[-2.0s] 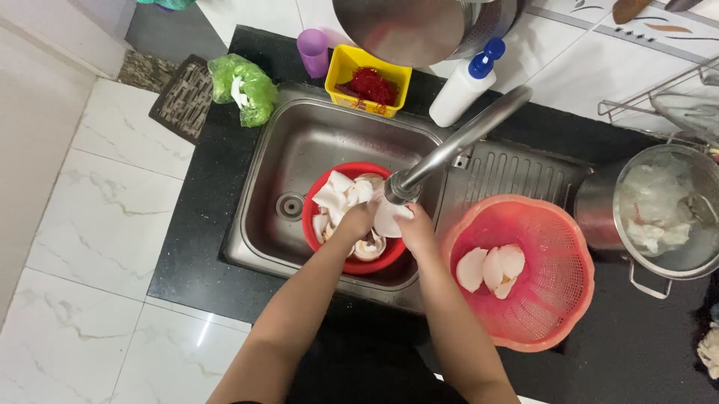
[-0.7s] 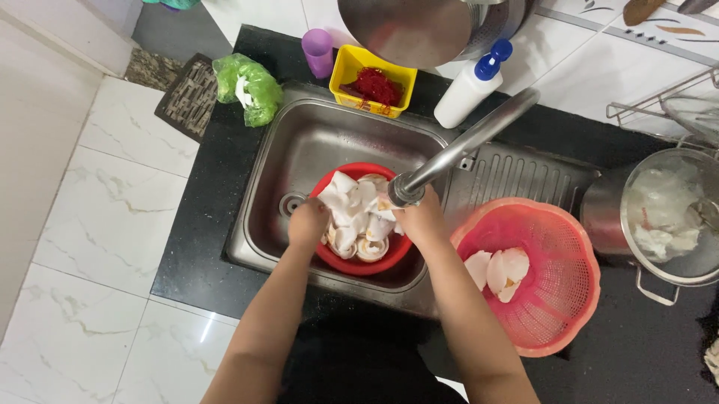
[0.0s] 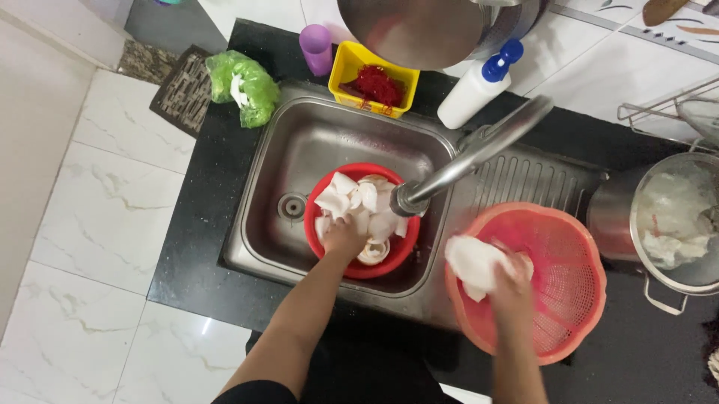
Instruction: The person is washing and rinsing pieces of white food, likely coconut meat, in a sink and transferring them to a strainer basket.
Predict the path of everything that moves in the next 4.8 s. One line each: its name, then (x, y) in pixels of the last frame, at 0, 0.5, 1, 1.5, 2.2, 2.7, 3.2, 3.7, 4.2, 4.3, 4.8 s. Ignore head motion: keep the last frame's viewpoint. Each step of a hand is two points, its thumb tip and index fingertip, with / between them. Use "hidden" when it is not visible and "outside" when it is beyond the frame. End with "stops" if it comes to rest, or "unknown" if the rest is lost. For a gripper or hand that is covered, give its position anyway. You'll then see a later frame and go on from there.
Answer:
notched white coconut piece: (474, 261) (527, 272) (511, 244) stops
curved white coconut piece: hidden (364, 224) (395, 220) (388, 226) (386, 207) (400, 221) (390, 215) (463, 255) (484, 292) (489, 301) (489, 301)
left hand: (370, 235)/(347, 215) (366, 228)/(360, 230) (391, 246)/(404, 235) (385, 206)/(389, 196) (384, 184)/(386, 179) (394, 258)/(409, 251) (332, 224)/(326, 212) (344, 204)/(345, 208) (394, 206)/(404, 202) (390, 204)/(404, 202) (399, 224)/(393, 202)
right hand: (497, 265)/(494, 248) (501, 270)/(494, 279) (386, 201)/(378, 196) (393, 202)/(377, 196) (404, 214)/(401, 211) (386, 194)/(378, 196) (391, 204)/(394, 204) (468, 253)/(467, 246) (457, 242)/(484, 219) (402, 241)/(427, 205) (389, 205)/(393, 208)

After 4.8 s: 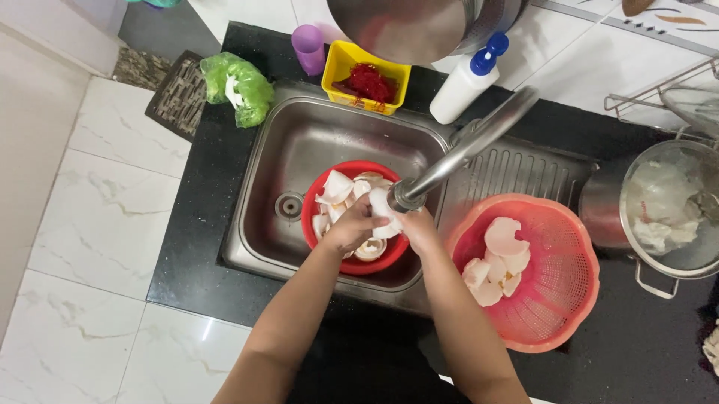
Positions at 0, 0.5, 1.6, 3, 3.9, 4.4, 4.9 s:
oblong white coconut piece: (384, 213) (381, 211) (384, 219) (389, 206) (382, 214) (379, 205) (488, 268)
left hand: (395, 219)/(389, 198) (377, 214)/(374, 210) (382, 205)/(381, 202) (391, 237)/(388, 227) (368, 191)/(376, 201) (349, 227)/(338, 217) (367, 228)/(348, 199)
right hand: (385, 202)/(389, 205) (381, 211)/(392, 195) (385, 214)/(392, 211) (403, 200)/(392, 195) (391, 205)/(391, 202) (373, 216)/(374, 205) (491, 258)/(492, 245)

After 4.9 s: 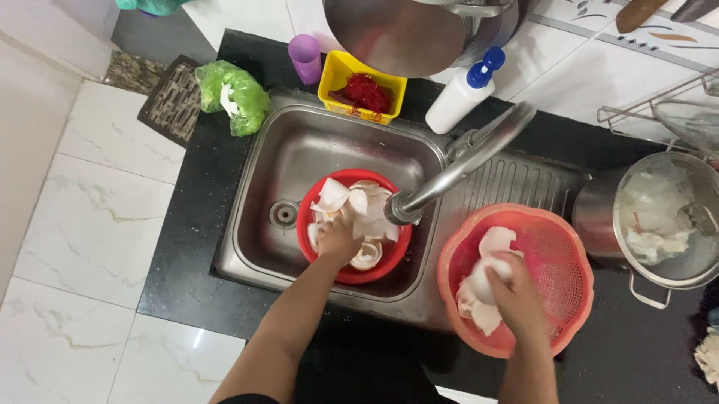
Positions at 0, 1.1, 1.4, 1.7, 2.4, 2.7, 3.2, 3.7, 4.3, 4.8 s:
round white coconut piece: hidden (387, 224) (394, 234) (388, 228) (384, 225) (381, 222) (385, 225) (434, 228) (517, 283) (545, 295)
yellow-stained coconut piece: hidden hidden hidden hidden hidden hidden hidden hidden (365, 208) (376, 218)
left hand: (365, 236)/(344, 207) (384, 207)/(382, 199) (402, 216)/(401, 197) (385, 203)/(382, 201) (368, 196)/(368, 205) (364, 191)/(361, 201) (368, 199)/(375, 202) (354, 212)/(346, 197) (372, 198)/(373, 192) (359, 202)/(362, 194)
right hand: (491, 269)/(491, 256) (391, 216)/(398, 211) (388, 224)/(377, 225) (395, 221)/(385, 225) (400, 218)/(390, 223) (382, 225)/(386, 226) (368, 216)/(392, 211) (435, 245)/(441, 237) (509, 277)/(523, 260) (395, 218)/(399, 211)

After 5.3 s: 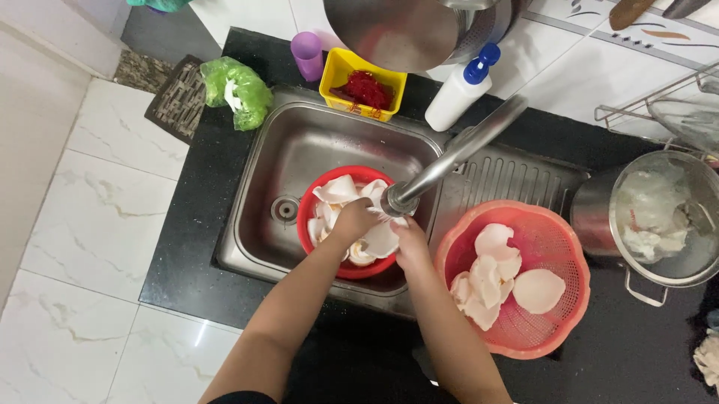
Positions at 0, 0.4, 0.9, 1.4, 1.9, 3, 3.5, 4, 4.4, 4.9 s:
yellow-stained coconut piece: (382, 233) (383, 231) (377, 230) (377, 229) (382, 234) (388, 236) (387, 238) (387, 228) (392, 234) (377, 218)
left hand: (386, 218)/(374, 208) (382, 228)/(374, 221) (374, 239)/(377, 249) (375, 237)/(375, 247) (378, 239)/(377, 253) (386, 228)/(377, 222) (384, 214)/(380, 212) (380, 215)/(381, 197) (411, 224)/(399, 192) (349, 196)/(354, 195)
right hand: (388, 222)/(395, 211) (390, 218)/(396, 214) (382, 220)/(385, 218) (378, 217)/(386, 208) (390, 207)/(388, 208) (396, 208)/(401, 213) (398, 204)/(400, 208) (394, 218)/(390, 217) (367, 215)/(352, 220) (411, 206)/(388, 207)

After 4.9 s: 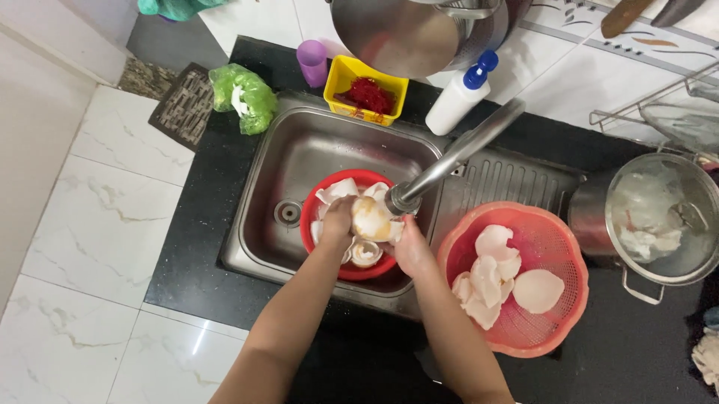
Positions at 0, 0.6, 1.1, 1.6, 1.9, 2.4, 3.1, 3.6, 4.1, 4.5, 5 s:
yellow-stained coconut piece: (374, 219) (431, 215) (518, 298) (534, 273) stops
oval white coconut piece: hidden hidden hidden hidden hidden (373, 234) (374, 218) (373, 218) (374, 222) (385, 229) (378, 229)
left hand: (347, 198)/(352, 197) (331, 243)/(326, 235) (366, 241)/(360, 222) (401, 208)/(396, 203) (382, 236)/(373, 211) (382, 221)/(385, 205) (385, 194)/(381, 196) (381, 185)/(381, 183) (392, 203)/(393, 194) (391, 214)/(387, 207) (377, 215)/(377, 209)
right hand: (408, 207)/(385, 209) (453, 211)/(448, 214) (543, 302)/(547, 303) (460, 321)/(480, 304) (460, 315)/(476, 302) (459, 308)/(484, 304) (388, 216)/(395, 210) (385, 218)/(392, 213) (378, 218)/(380, 216) (385, 229)/(399, 224) (387, 220)/(389, 223)

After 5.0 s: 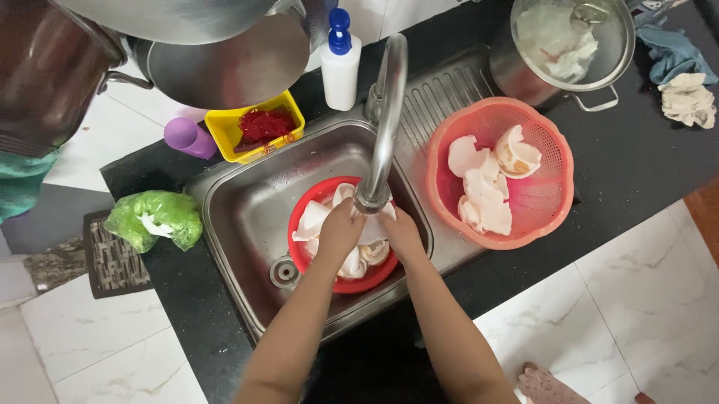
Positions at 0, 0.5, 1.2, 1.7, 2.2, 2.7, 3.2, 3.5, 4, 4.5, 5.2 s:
oval white coconut piece: (374, 224) (378, 226) (459, 158) stops
long white coconut strip: (310, 221) (310, 221) (310, 221) (308, 227) (339, 220) (377, 212) (364, 233) (359, 226) (374, 217) (387, 215) (374, 236)
left hand: (363, 214)/(358, 208) (365, 209)/(362, 208) (341, 276)/(332, 257) (328, 226)/(325, 205) (343, 222)/(343, 219) (356, 216)/(357, 207) (375, 218)/(365, 196) (369, 208)/(367, 201) (367, 213)/(363, 202) (368, 211)/(371, 212) (358, 200)/(360, 196)
right hand: (375, 212)/(377, 211) (379, 213)/(375, 213) (478, 188)/(472, 188) (381, 270)/(384, 245) (391, 266)/(389, 247) (390, 266)/(387, 249) (389, 268)/(385, 249) (389, 268)/(385, 250) (387, 262)/(384, 249) (383, 202)/(380, 196) (360, 228)/(368, 222)

